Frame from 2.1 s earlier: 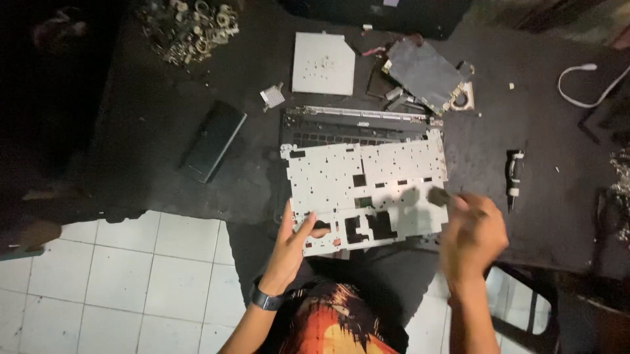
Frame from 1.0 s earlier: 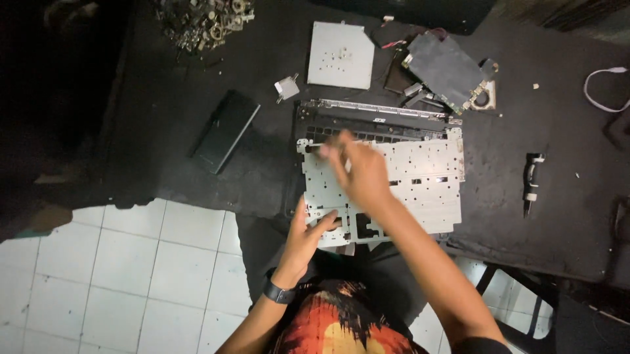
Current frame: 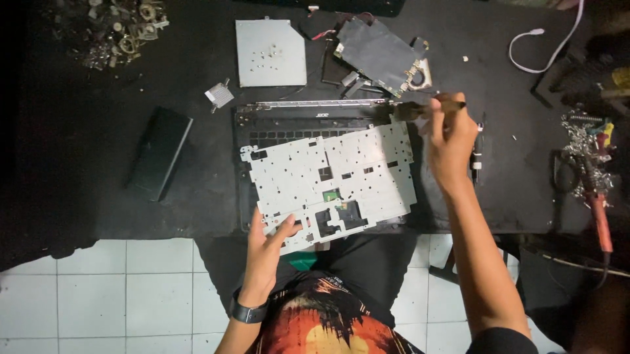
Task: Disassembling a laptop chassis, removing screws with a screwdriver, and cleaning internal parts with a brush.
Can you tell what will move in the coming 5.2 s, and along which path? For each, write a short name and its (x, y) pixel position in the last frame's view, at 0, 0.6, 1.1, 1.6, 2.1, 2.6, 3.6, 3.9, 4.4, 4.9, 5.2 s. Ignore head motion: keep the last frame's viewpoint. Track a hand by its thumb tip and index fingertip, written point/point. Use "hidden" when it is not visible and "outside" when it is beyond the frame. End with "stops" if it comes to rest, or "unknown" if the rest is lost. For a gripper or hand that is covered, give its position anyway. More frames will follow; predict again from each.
wooden-handled brush: (425, 110) (432, 160) (355, 218) (402, 226) (363, 212) (283, 241) (266, 169) (419, 138) (333, 135) (396, 152) (414, 109)
left hand: (292, 219)/(256, 201) (292, 218)/(253, 206) (280, 216)/(262, 202) (274, 216)/(255, 205) (237, 221)/(260, 202) (224, 213)/(259, 200) (276, 210)/(261, 201) stops
right hand: (436, 102)/(432, 106) (447, 155)/(440, 158) (355, 217)/(354, 228) (438, 229)/(421, 241) (376, 209)/(368, 212) (279, 241)/(290, 243) (262, 174)/(271, 166) (428, 126)/(428, 129) (334, 134)/(336, 138) (403, 140)/(403, 147) (423, 100)/(421, 110)

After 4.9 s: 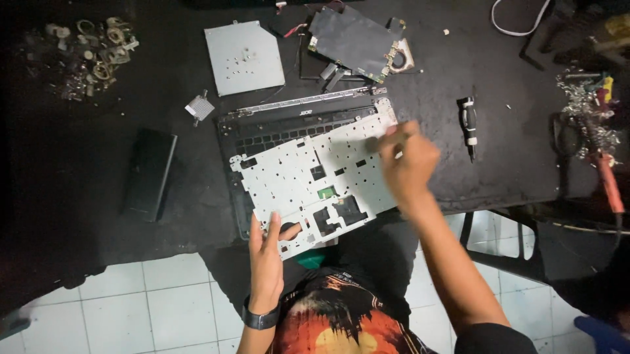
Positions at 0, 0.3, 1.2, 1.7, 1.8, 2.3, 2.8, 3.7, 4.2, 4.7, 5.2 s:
wooden-handled brush: (386, 141) (398, 93) (353, 162) (294, 178) (346, 138) (235, 208) (320, 198) (436, 174) (441, 190) (438, 211) (390, 233)
left hand: (273, 216)/(252, 212) (275, 216)/(251, 212) (275, 217)/(255, 210) (275, 218)/(256, 202) (274, 223)/(255, 210) (261, 217)/(255, 207) (248, 213)/(255, 206) (252, 224)/(254, 217) (254, 223)/(258, 213) (251, 224)/(256, 216) (253, 219)/(259, 208)
right hand: (391, 127)/(392, 134) (405, 83)/(406, 93) (362, 158)/(358, 158) (296, 179)/(286, 177) (346, 137)/(339, 136) (231, 210)/(238, 207) (323, 217)/(325, 219) (448, 166)/(438, 171) (456, 188)/(445, 191) (452, 209)/(445, 215) (393, 233)/(395, 237)

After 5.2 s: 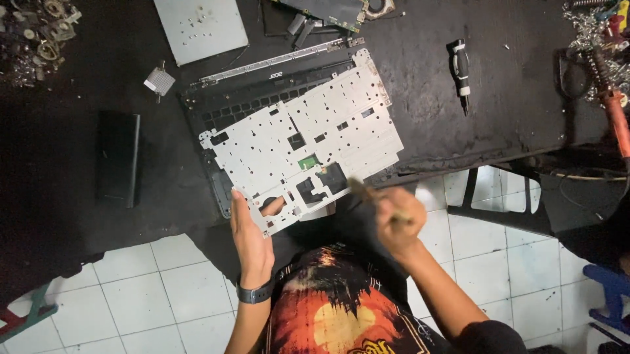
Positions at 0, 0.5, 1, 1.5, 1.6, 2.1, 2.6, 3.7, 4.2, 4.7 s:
perforated silver metal keyboard plate: (303, 148) (304, 147) (304, 148) (305, 146) (305, 147) (313, 143) (319, 151) (376, 112) (296, 165) (310, 188)
wooden-handled brush: (376, 200) (290, 243) (278, 189) (381, 176) (450, 156) (471, 103) hidden hidden (430, 119) (430, 119)
left hand: (233, 196)/(242, 185) (233, 194)/(236, 191) (226, 198)/(242, 187) (235, 200)/(240, 190) (234, 197)/(233, 188) (224, 209)/(229, 188) (213, 202)/(232, 223) (241, 180)/(279, 143) (207, 178)/(246, 143) (172, 201)/(213, 176)
right hand: (379, 199)/(382, 203) (284, 250)/(293, 251) (278, 171)/(286, 177) (397, 137)/(381, 152) (479, 127)/(456, 142) (456, 94)/(472, 66) (427, 155)/(402, 152) (409, 180)/(411, 164) (317, 241)/(310, 229) (393, 172)/(400, 152)

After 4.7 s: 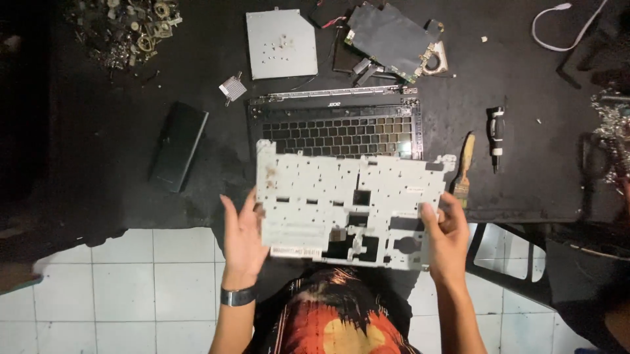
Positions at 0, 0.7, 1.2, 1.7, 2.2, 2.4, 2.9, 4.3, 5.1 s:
perforated silver metal keyboard plate: (349, 208) (339, 162) (338, 163) (335, 162) (334, 163) (335, 163) (338, 159) stops
left hand: (233, 193)/(261, 179) (288, 171)/(248, 141) (289, 175)/(249, 140) (290, 175)/(251, 138) (289, 174)/(250, 138) (289, 174)/(252, 138) (291, 173)/(254, 139) (305, 166)/(274, 125) (298, 161)/(271, 124)
right hand: (426, 209)/(435, 193) (399, 152)/(421, 143) (402, 148)/(426, 136) (403, 143)/(424, 134) (408, 134)/(419, 130) (410, 135)/(421, 131) (413, 134)/(423, 125) (400, 128)/(407, 109) (400, 124)/(406, 103)

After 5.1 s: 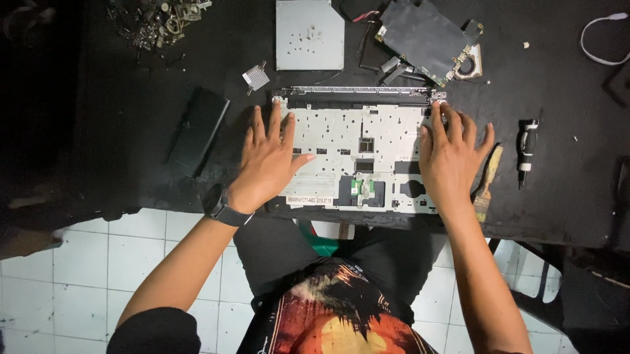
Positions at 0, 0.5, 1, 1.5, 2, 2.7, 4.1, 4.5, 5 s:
left hand: (313, 157)/(290, 116) (312, 155)/(291, 118) (309, 155)/(291, 117) (311, 152)/(290, 113) (284, 121)/(271, 85) (278, 122)/(272, 87) (284, 123)/(277, 90) (282, 122)/(277, 90) (279, 124)/(272, 90)
right hand: (423, 129)/(433, 107) (424, 129)/(432, 107) (424, 129)/(432, 108) (424, 123)/(431, 102) (433, 113)/(447, 93) stops

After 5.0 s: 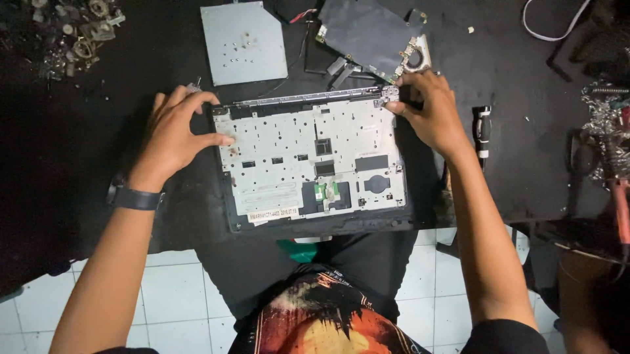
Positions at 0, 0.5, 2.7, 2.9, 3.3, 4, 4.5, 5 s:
black and white screwdriver: (482, 136) (482, 136) (482, 136) (488, 131) (508, 119) outside outside (261, 17)
right hand: (390, 109)/(399, 88) (390, 106)/(398, 86) (492, 162)/(508, 157) (485, 132)/(505, 131) (496, 121)/(515, 117) (244, 1)/outside (235, 4)/outside (251, 18)/outside

